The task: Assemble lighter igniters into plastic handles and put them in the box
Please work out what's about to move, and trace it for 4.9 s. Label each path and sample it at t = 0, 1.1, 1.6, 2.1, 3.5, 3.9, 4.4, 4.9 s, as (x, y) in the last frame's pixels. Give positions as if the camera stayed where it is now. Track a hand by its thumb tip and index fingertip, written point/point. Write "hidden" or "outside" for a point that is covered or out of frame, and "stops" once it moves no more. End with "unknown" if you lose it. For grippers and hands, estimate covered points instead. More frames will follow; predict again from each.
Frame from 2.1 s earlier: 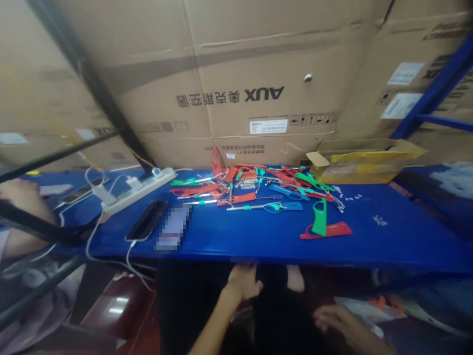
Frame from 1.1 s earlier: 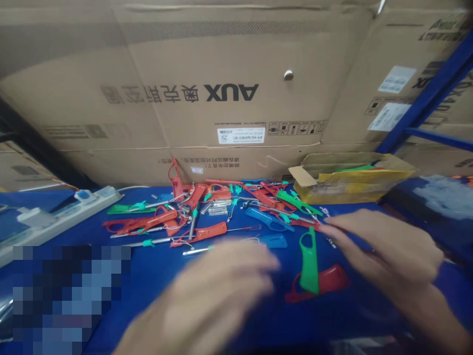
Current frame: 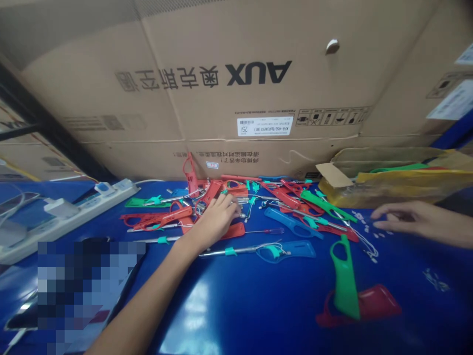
clear lighter fuel tank: hidden (239, 215) (277, 230) (276, 231) (278, 235) (276, 231) (278, 235) (280, 237)
left hand: (238, 211)/(238, 214) (251, 217)/(248, 220) (277, 234)/(284, 227) (282, 234)/(285, 233) (284, 242)/(285, 238) (283, 241)/(280, 232) (287, 247)/(280, 233) (290, 245)/(287, 236)
right hand: (377, 220)/(382, 215) (344, 202)/(346, 204) (292, 228)/(290, 227) (295, 236)/(294, 239) (295, 237)/(294, 238) (295, 232)/(290, 237) (293, 234)/(289, 239) (298, 237)/(294, 246)

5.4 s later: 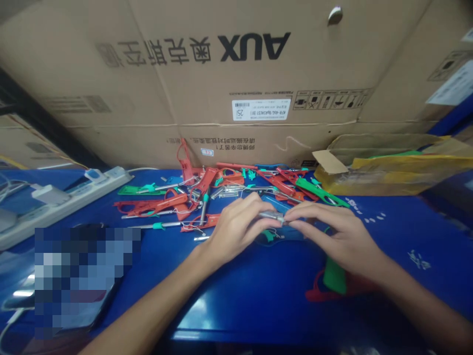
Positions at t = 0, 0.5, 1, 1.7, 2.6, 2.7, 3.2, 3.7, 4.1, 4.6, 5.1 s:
clear lighter fuel tank: (271, 216) (272, 218) (276, 224) (282, 230) (273, 225) (272, 221) (285, 232) (279, 231) (280, 231) (283, 227) (285, 229)
left hand: (279, 224)/(277, 216) (277, 225)/(278, 215) (280, 234)/(282, 216) (285, 247)/(290, 224) (278, 233)/(278, 223) (277, 231)/(278, 220) (286, 233)/(295, 223) (291, 243)/(293, 232) (287, 242)/(300, 229) (285, 235)/(289, 226) (286, 243)/(290, 227)
right hand: (292, 222)/(285, 223) (292, 220)/(284, 219) (291, 223)/(287, 226) (294, 230)/(298, 232) (288, 217)/(285, 228) (287, 214)/(281, 215) (277, 242)/(263, 225) (280, 246)/(274, 248) (281, 246)/(274, 241) (282, 239)/(277, 241) (285, 239)/(277, 233)

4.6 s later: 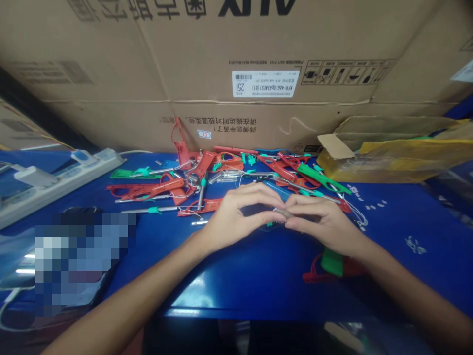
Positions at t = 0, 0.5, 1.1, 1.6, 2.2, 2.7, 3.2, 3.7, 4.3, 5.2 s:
clear lighter fuel tank: (284, 213) (286, 215) (297, 217) (295, 218) (291, 217) (290, 216) (287, 218) (285, 218) stops
metal igniter tube with green trigger: hidden hidden (218, 222) (228, 228) (226, 235) stops
left hand: (286, 220)/(291, 211) (286, 229)/(292, 213) (277, 208)/(273, 209) (271, 215)/(264, 214) (266, 217)/(265, 220) (265, 213)/(263, 218) (263, 217)/(267, 217) (261, 215)/(266, 217) (263, 215)/(267, 218) (262, 215)/(273, 203)
right hand: (282, 225)/(276, 227) (285, 225)/(277, 219) (290, 222)/(285, 219) (282, 225)/(279, 224) (278, 222)/(276, 219) (279, 222)/(274, 217) stops

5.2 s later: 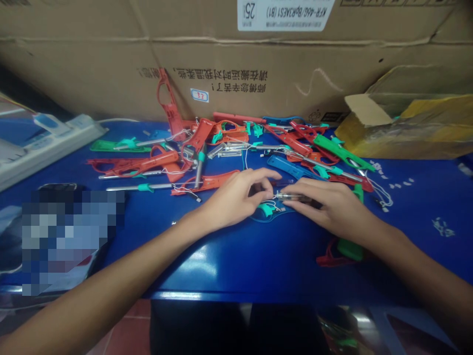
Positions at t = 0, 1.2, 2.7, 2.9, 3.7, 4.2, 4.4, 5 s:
metal igniter tube with green trigger: (225, 216) hidden hidden hidden hidden hidden hidden (227, 204)
left hand: (271, 194)/(285, 180) (269, 192)/(274, 191) (261, 234)/(260, 204) (262, 231)/(259, 205) (262, 220)/(268, 205) (262, 213)/(272, 201) (261, 212)/(277, 198) (274, 219)/(281, 200)

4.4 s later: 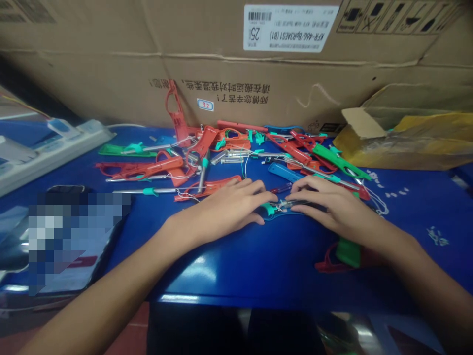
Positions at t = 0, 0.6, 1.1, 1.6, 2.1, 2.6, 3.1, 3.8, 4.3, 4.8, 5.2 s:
metal igniter tube with green trigger: hidden (229, 209) (229, 209) (230, 208) (231, 206) (231, 206) (238, 203) (238, 204) (240, 209) (239, 213) (232, 214)
left hand: (262, 218)/(278, 204) (274, 224)/(281, 206) (275, 224)/(283, 207) (275, 227)/(279, 206) (272, 223)/(282, 205) (271, 221)/(281, 210) (257, 221)/(256, 195) (250, 210)/(256, 210) (259, 218)/(259, 213) (260, 228)/(253, 214) (261, 225)/(256, 214)
right hand: (296, 207)/(284, 203) (294, 208)/(286, 205) (296, 209)/(282, 204) (298, 207)/(284, 206) (301, 206)/(282, 205) (298, 206)/(280, 205) (294, 211)/(279, 203) (295, 211)/(280, 209) (296, 212)/(279, 209) (293, 215)/(279, 212) (296, 219)/(281, 215)

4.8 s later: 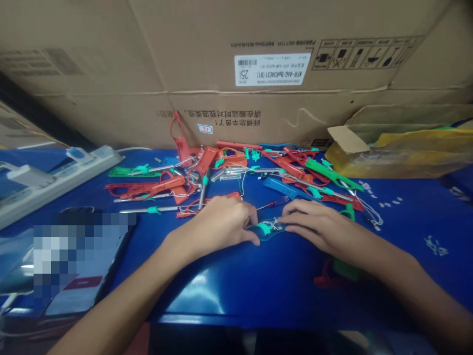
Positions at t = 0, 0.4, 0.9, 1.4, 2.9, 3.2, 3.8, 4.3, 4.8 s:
blue handle lower shell: (275, 229) (277, 230) (278, 245) (293, 254) stops
blue handle cover shell: (288, 190) (288, 190) (288, 190) (288, 190) (288, 190) (294, 202) (336, 206) (302, 243) (289, 241)
metal igniter tube with green trigger: (238, 228) (231, 230) (231, 236) (226, 239) stops
left hand: (258, 243)/(252, 228) (259, 240)/(254, 228) (242, 241)/(249, 231) (246, 262)/(257, 239) (255, 249)/(262, 230) (255, 248)/(261, 231) (265, 265)/(267, 238) (245, 248)/(242, 215) (243, 245)/(258, 232)
right hand: (289, 229)/(276, 226) (292, 233)/(278, 229) (295, 243)/(284, 238) (379, 292)/(387, 264) (293, 204)/(293, 201) (300, 207)/(295, 196) (328, 227)/(316, 206) (296, 263)/(287, 218) (303, 247)/(287, 233)

